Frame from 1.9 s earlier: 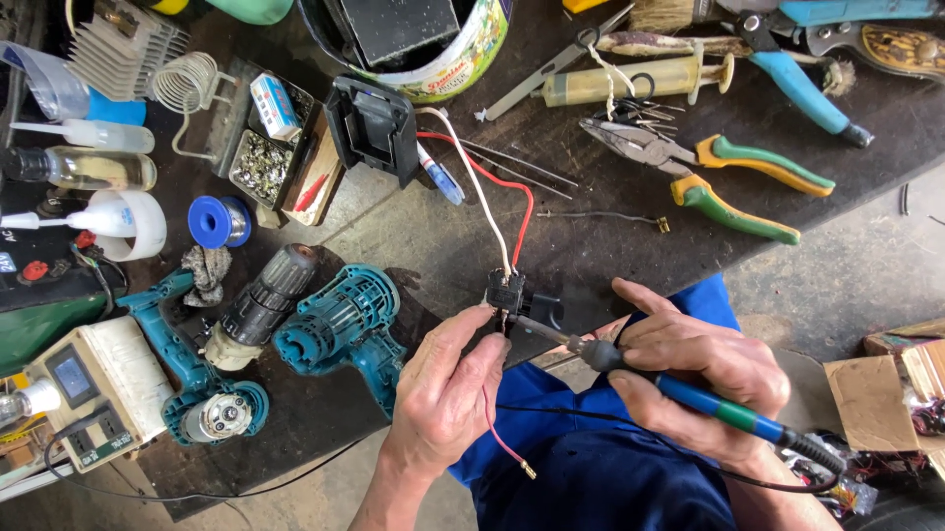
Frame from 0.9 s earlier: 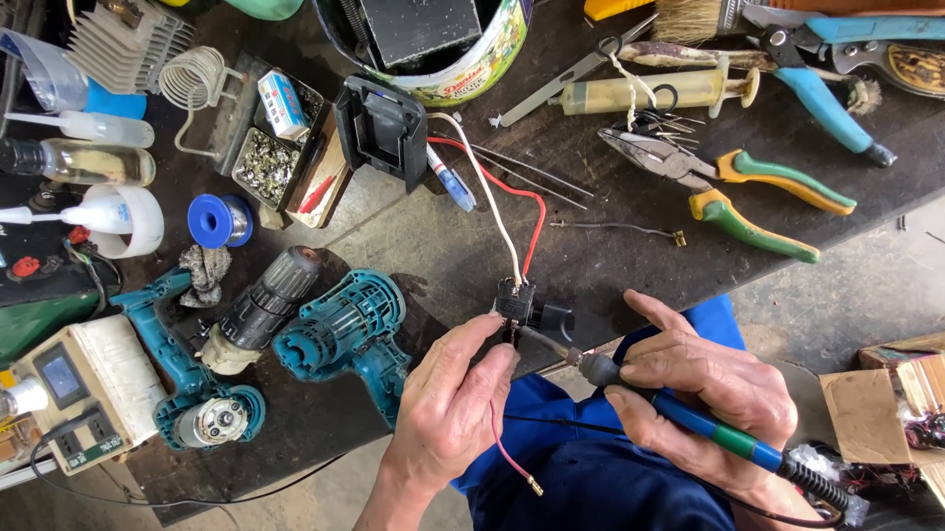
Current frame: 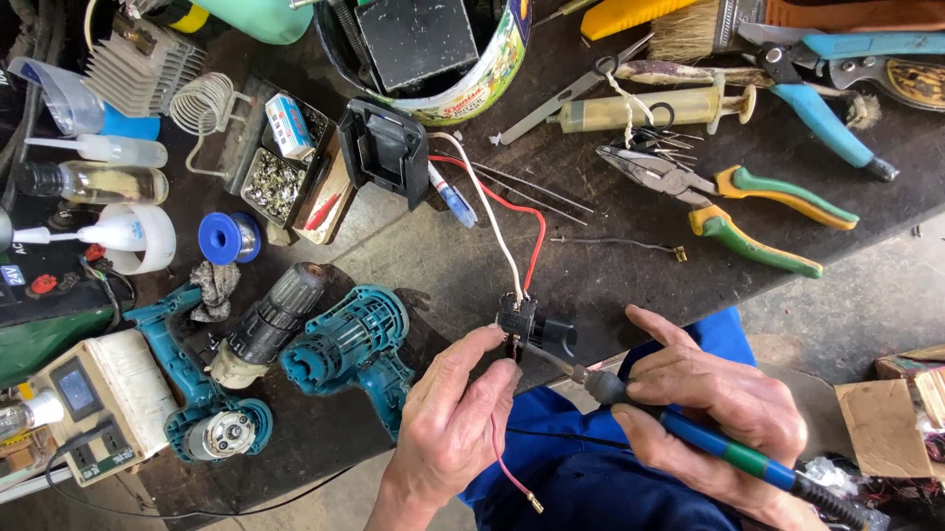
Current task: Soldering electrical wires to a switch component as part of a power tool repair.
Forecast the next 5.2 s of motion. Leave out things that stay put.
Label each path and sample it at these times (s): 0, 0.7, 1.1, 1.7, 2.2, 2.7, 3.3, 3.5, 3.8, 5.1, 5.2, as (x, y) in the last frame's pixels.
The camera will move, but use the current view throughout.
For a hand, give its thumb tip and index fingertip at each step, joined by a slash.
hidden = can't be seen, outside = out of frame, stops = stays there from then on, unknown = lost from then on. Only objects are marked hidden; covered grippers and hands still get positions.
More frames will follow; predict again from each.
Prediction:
blue and green soldering iron: (691, 432) (710, 413) (713, 414) (713, 415) (713, 413) (713, 412) (713, 413) (712, 413) (709, 413) (704, 347) (696, 300)
left hand: (518, 368)/(508, 363) (517, 367)/(510, 361) (517, 368)/(510, 361) (516, 370)/(509, 365) (516, 371)/(511, 366) (517, 372)/(511, 365) (518, 373)/(512, 365) (518, 371)/(512, 365) (505, 358)/(500, 354) (472, 357)/(470, 347) (465, 356)/(459, 344)
right hand: (617, 427)/(628, 397) (648, 403)/(662, 385) (648, 403)/(664, 385) (654, 400)/(667, 384) (655, 398)/(668, 385) (654, 399)/(668, 383) (656, 399)/(668, 382) (656, 399)/(671, 381) (654, 399)/(664, 378) (646, 346)/(693, 336) (648, 297)/(677, 288)

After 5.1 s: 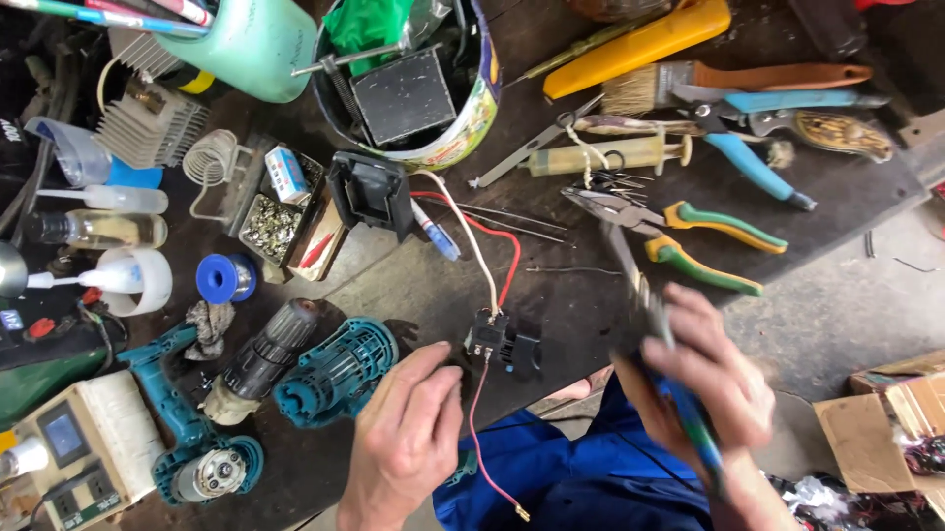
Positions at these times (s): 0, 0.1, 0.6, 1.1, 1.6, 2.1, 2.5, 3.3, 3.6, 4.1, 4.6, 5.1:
blue and green soldering iron: (664, 361) (655, 320) (654, 349) (635, 413) (640, 358) (631, 362) stops
thin black wire with brass terminal: (583, 268) (583, 268) (577, 307) (383, 439) (400, 432) (430, 404) (430, 397) (433, 398) (436, 399) (445, 406) (454, 409) (457, 409)
left hand: (457, 381)/(456, 371) (451, 380)/(446, 369) (488, 375)/(485, 363) (389, 413)/(356, 371) (433, 418)/(439, 400) (460, 390)/(457, 380) (464, 379)/(463, 369) (466, 382)/(465, 368) (468, 382)/(466, 371) (474, 380)/(464, 375) stops
right hand: (615, 363)/(653, 352) (614, 319)/(638, 309) (601, 318)/(636, 329) (602, 429)/(605, 403) (576, 360)/(592, 351) (568, 370)/(582, 362) (568, 368)/(578, 359) (563, 373)/(574, 361) stops

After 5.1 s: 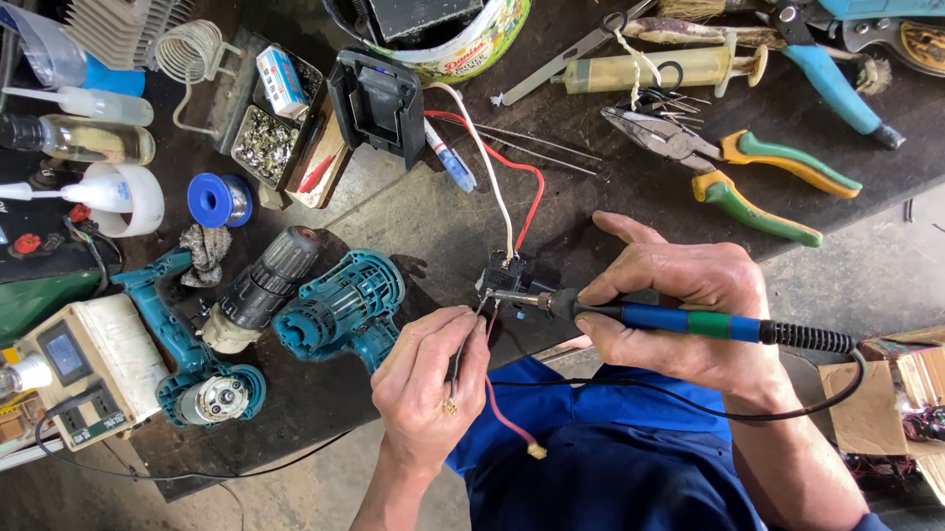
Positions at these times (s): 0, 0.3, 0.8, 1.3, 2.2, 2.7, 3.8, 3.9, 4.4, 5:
blue and green soldering iron: (653, 316) (654, 315) (657, 312) (658, 315) (668, 315) (672, 312) (677, 306) (677, 306) (684, 300) (685, 302)
thin black wire with brass terminal: (461, 353) (465, 353) (469, 351) (478, 324) (476, 311) (479, 305) (482, 301) stops
left hand: (481, 319)/(477, 320) (487, 318)/(484, 324) (442, 334)/(459, 307) (485, 318)/(484, 340) (485, 314)/(476, 331) (479, 312)/(479, 331) (487, 309)/(490, 325) (488, 308)/(490, 326) (489, 306)/(495, 311) (486, 305)/(491, 320)
right hand: (579, 321)/(589, 310) (581, 319)/(591, 306) (584, 313)/(593, 305) (583, 321)/(593, 307) (588, 317)/(598, 306) (592, 314)/(600, 304) (599, 305)/(605, 299) (597, 304)/(606, 299) (604, 299)/(611, 289) (603, 301)/(611, 297)

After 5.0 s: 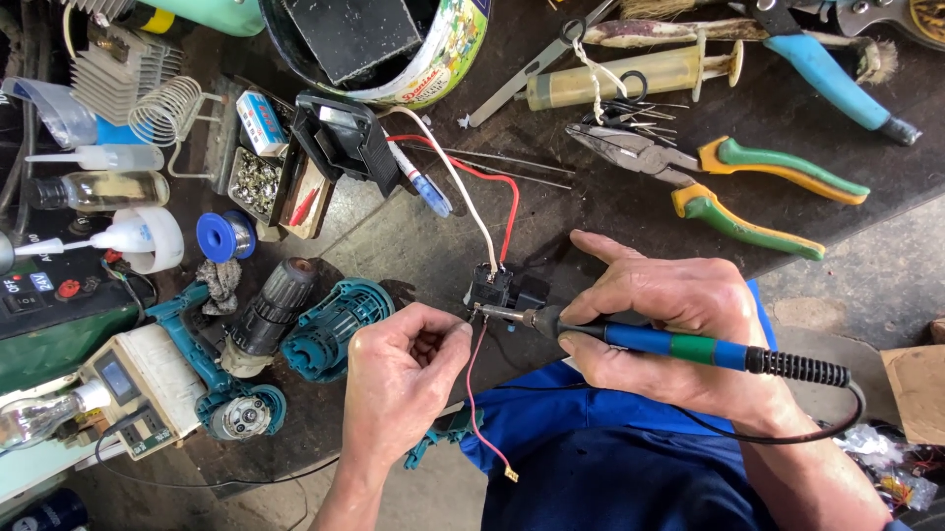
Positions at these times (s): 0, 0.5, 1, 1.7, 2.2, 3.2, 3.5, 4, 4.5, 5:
blue and green soldering iron: (645, 339) (641, 343) (643, 344) (643, 342) (643, 343) (664, 330) (664, 323) (565, 340) (569, 342) (632, 332)
thin black wire with brass terminal: (467, 326) (468, 326) (468, 327) (469, 328) (468, 328) (473, 327) (468, 330) (465, 329) (463, 329) (464, 372)
left hand: (465, 331)/(472, 345) (467, 334)/(473, 344) (470, 333)/(471, 339) (474, 334)/(476, 357) (474, 334)/(472, 357) (481, 335)/(486, 323) (472, 344)/(478, 326) (467, 330)/(475, 323) (463, 342)/(466, 330) (119, 401)/(123, 384)
right hand: (560, 339)/(568, 335) (561, 344)/(567, 334) (561, 344)/(567, 332) (562, 346)/(569, 333) (564, 345)/(570, 336) (577, 329)/(587, 320) (584, 318)/(597, 304) (531, 338)/(517, 346) (518, 339)/(532, 333) (602, 341)/(599, 315)

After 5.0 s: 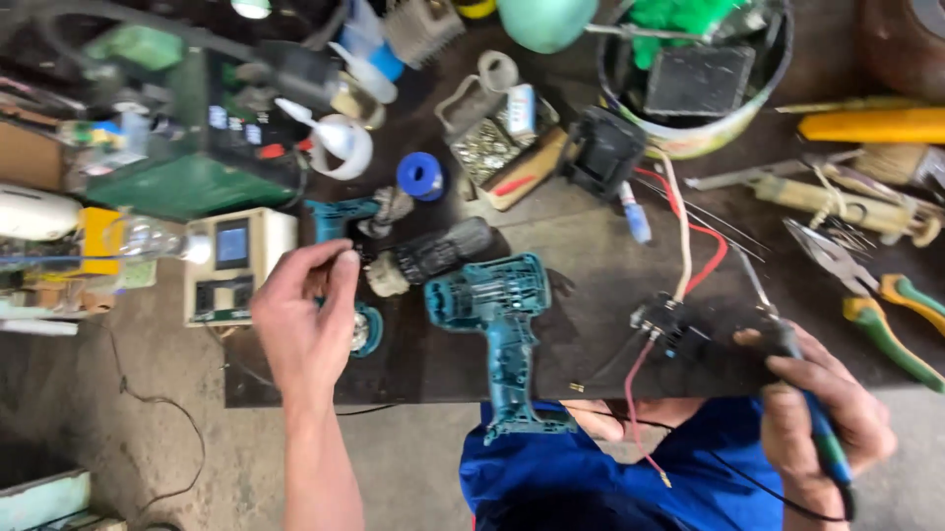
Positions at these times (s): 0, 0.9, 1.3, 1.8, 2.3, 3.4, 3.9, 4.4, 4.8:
blue and green soldering iron: (805, 383) (793, 416) (747, 473) (740, 507) outside (704, 515) (839, 503) (823, 461) (814, 451)
blue solder spool: (421, 176) (530, 350) (636, 426) (639, 469) (610, 500) (598, 481) (547, 392) (581, 358) (578, 356)
left hand: (349, 253)/(352, 242) (532, 389)/(519, 328) (673, 482)/(640, 413) (686, 510)/(666, 446) (645, 518)/(634, 494) (630, 500)/(620, 472) (603, 392)/(601, 391) (630, 344)/(627, 347) (631, 345)/(629, 347)
right hand: (774, 381)/(771, 363) (719, 427)/(773, 402) (675, 485)/(730, 483) (696, 487)/(709, 490) outside (684, 500)/(681, 509) (804, 526)/(790, 460) (768, 420)/(770, 406) (764, 412)/(760, 404)

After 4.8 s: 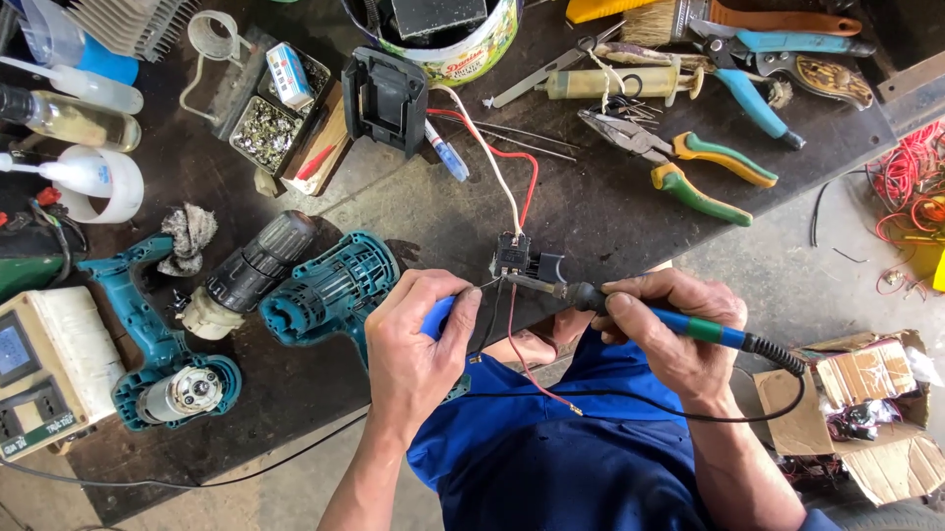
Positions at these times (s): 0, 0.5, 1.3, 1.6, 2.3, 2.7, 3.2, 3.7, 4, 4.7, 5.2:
right hand: (613, 300)/(610, 293) (598, 312)/(608, 307) stops

